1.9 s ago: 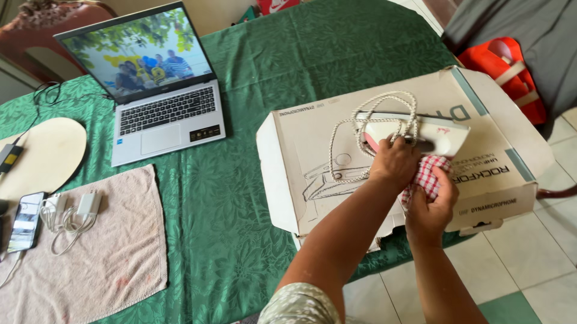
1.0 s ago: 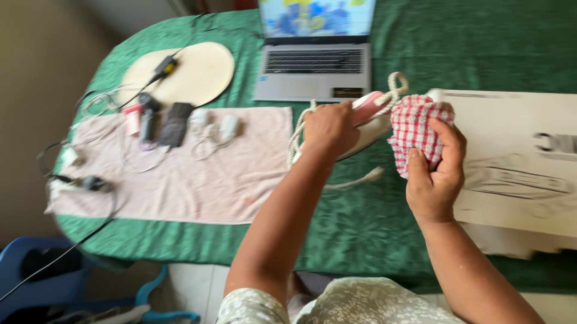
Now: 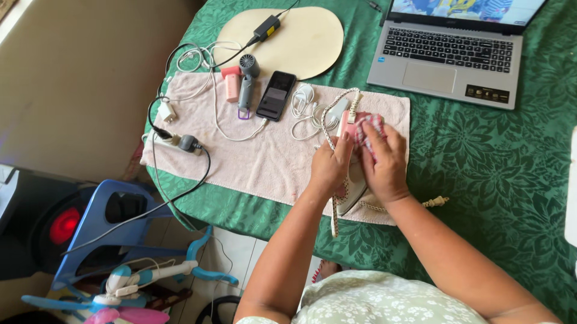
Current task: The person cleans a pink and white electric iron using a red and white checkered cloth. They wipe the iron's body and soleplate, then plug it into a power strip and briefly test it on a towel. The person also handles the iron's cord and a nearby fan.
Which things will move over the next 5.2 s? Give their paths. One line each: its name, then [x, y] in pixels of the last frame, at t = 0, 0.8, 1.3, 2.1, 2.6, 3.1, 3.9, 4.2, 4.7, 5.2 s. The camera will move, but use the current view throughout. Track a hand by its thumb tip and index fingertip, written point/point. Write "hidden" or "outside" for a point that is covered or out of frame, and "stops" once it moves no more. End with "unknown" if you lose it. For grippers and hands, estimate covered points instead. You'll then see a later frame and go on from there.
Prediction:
pink and white electric iron: [352, 167] [347, 146] [343, 158] [325, 148] [339, 147] [351, 151] [326, 129] [296, 130] [257, 134] [256, 135]
red and white checkered cloth: [369, 129] [362, 148] [352, 132] [357, 215] [362, 212] [378, 204] [349, 174] [321, 173] [300, 186] [341, 208]
left hand: [347, 134]/[351, 145] [342, 142]/[336, 144] [329, 148]/[331, 152] [306, 152]/[309, 149] [330, 169]/[331, 156] [351, 177]/[352, 166] [360, 225]/[341, 192] [289, 171]/[291, 165] [275, 142]/[281, 149] [273, 147]/[274, 152]
right hand: [364, 147]/[367, 124] [361, 157]/[360, 133] [356, 132]/[362, 120] [344, 173]/[335, 188] [358, 180]/[350, 172] [378, 165]/[369, 175] [340, 138]/[342, 137] [309, 140]/[312, 138] [281, 160]/[280, 152] [321, 199]/[328, 184]

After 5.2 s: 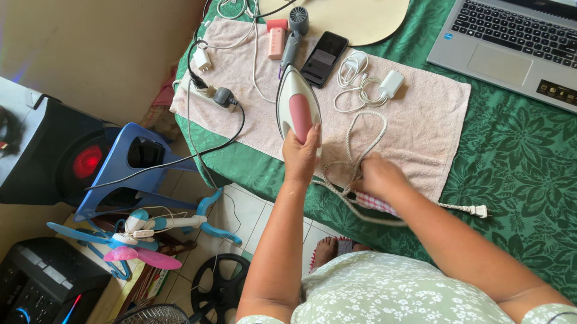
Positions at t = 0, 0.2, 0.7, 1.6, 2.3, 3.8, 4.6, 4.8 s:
pink and white electric iron: [298, 110] [300, 111] [328, 110] [341, 115] [341, 116] [349, 110] stops
red and white checkered cloth: [375, 202] [394, 202] [438, 157] [367, 136] [372, 136] [382, 113] [374, 130] [376, 144]
left hand: [316, 127]/[315, 131] [317, 124]/[312, 129] [343, 127]/[337, 132] [337, 127]/[343, 146] [338, 128]/[344, 148] [363, 139]/[359, 131] stops
right hand: [354, 189]/[364, 173] [366, 179]/[370, 171] [431, 120]/[440, 117] [365, 105]/[369, 106] [367, 103]/[371, 105] [380, 94]/[383, 81] [376, 103]/[377, 94] [378, 116]/[377, 108]

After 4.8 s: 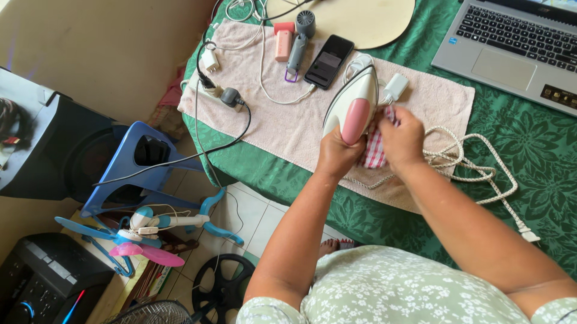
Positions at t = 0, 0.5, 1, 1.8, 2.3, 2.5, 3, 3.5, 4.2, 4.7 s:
pink and white electric iron: [352, 111] [361, 122] [373, 118] [356, 108] [367, 110] [364, 113] [369, 123] [369, 112] [368, 122] [376, 113]
red and white checkered cloth: [377, 144] [387, 102] [412, 135] [365, 175] [346, 194] [348, 140] [371, 111] [364, 129] [374, 123] [374, 121]
left hand: [362, 140]/[361, 133] [388, 147]/[376, 139] [395, 145]/[382, 137] [388, 153]/[366, 130] [359, 160]/[361, 129] [341, 104]/[325, 91] [361, 88]/[350, 66] [354, 110]/[356, 95] [358, 103]/[361, 89] [359, 106]/[363, 92]
right hand: [379, 116]/[378, 109] [387, 109]/[383, 100] [408, 118]/[420, 102] [369, 128]/[375, 132] [370, 127]/[377, 130] [361, 138]/[371, 136] [360, 145]/[368, 135] [364, 144]/[370, 137] [361, 144]/[367, 133] [369, 145]/[374, 135]

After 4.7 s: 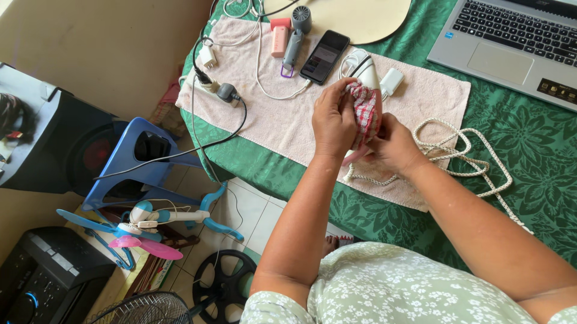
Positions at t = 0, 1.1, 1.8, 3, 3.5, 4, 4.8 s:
pink and white electric iron: [368, 103] [354, 106] [363, 96] [360, 108] [359, 111] [321, 116] [319, 120]
red and white checkered cloth: [363, 110] [329, 160] [346, 124] [331, 155] [319, 174] [350, 177] [352, 178]
left hand: [349, 95]/[352, 81] [317, 146]/[318, 136] [339, 108]/[333, 95] [320, 140]/[317, 130] [305, 158]/[300, 152] [335, 147]/[332, 137] [330, 137]/[324, 134]
right hand: [361, 135]/[367, 125] [358, 124]/[365, 117] [357, 129]/[368, 118] [363, 131]/[368, 124] [365, 130]/[370, 121] [345, 134]/[340, 130] [367, 165]/[348, 140]

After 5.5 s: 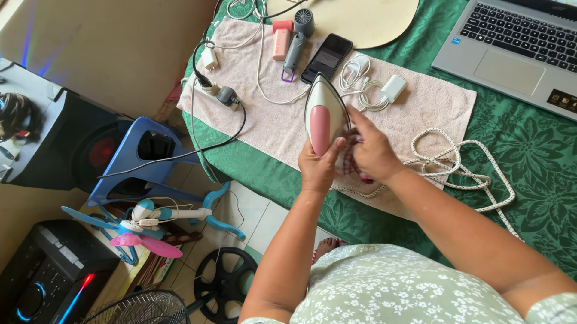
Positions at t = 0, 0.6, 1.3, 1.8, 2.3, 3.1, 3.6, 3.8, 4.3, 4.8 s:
pink and white electric iron: [325, 119] [320, 121] [290, 129] [306, 119] [299, 130] [298, 135] stops
red and white checkered cloth: [350, 160] [346, 126] [327, 145] [341, 181] [359, 173] [348, 182] [343, 161] [345, 157] [342, 168] [346, 169]
left hand: [341, 139]/[332, 134] [333, 138]/[326, 140] [286, 131]/[287, 129] [309, 126]/[302, 116] [298, 135]/[289, 124] [295, 142]/[288, 130] [290, 138]/[291, 136] [292, 140]/[292, 135] stops
right hand: [358, 143]/[350, 106] [349, 116]/[352, 105] [340, 161]/[331, 135] [330, 161]/[323, 156] [363, 168]/[356, 140] [353, 170]/[349, 159] [339, 154]/[338, 140] [335, 148]/[337, 136] [334, 149]/[340, 140] [341, 147]/[345, 139]

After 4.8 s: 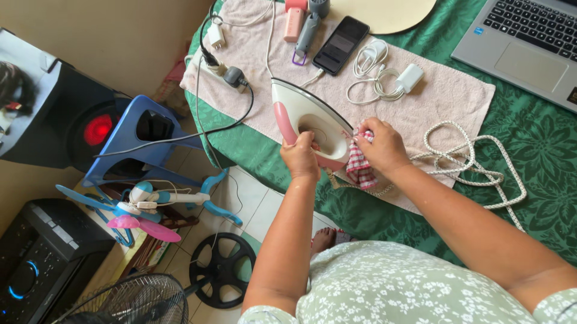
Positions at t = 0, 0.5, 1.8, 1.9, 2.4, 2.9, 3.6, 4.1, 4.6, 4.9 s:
pink and white electric iron: [312, 124] [312, 123] [312, 123] [312, 123] [314, 124] [315, 121] [311, 122] [316, 118] [329, 120] [328, 119]
red and white checkered cloth: [360, 162] [356, 164] [355, 165] [358, 164] [367, 158] [362, 143] [353, 139] [350, 131] [342, 89] [349, 110]
left hand: [309, 131]/[302, 118] [310, 131]/[302, 118] [311, 131]/[303, 118] [311, 132]/[303, 119] [310, 133]/[302, 117] [313, 135]/[308, 119] [309, 135]/[304, 118] [316, 135]/[314, 131] [329, 137]/[326, 128] [328, 135]/[326, 127]
right hand: [356, 138]/[360, 130] [353, 141]/[359, 132] [353, 142]/[358, 134] [354, 140]/[359, 132] [362, 137]/[366, 126] [357, 132]/[356, 121] [348, 132]/[347, 116] [343, 118]/[344, 101] [334, 73]/[335, 57] [344, 86]/[347, 73]

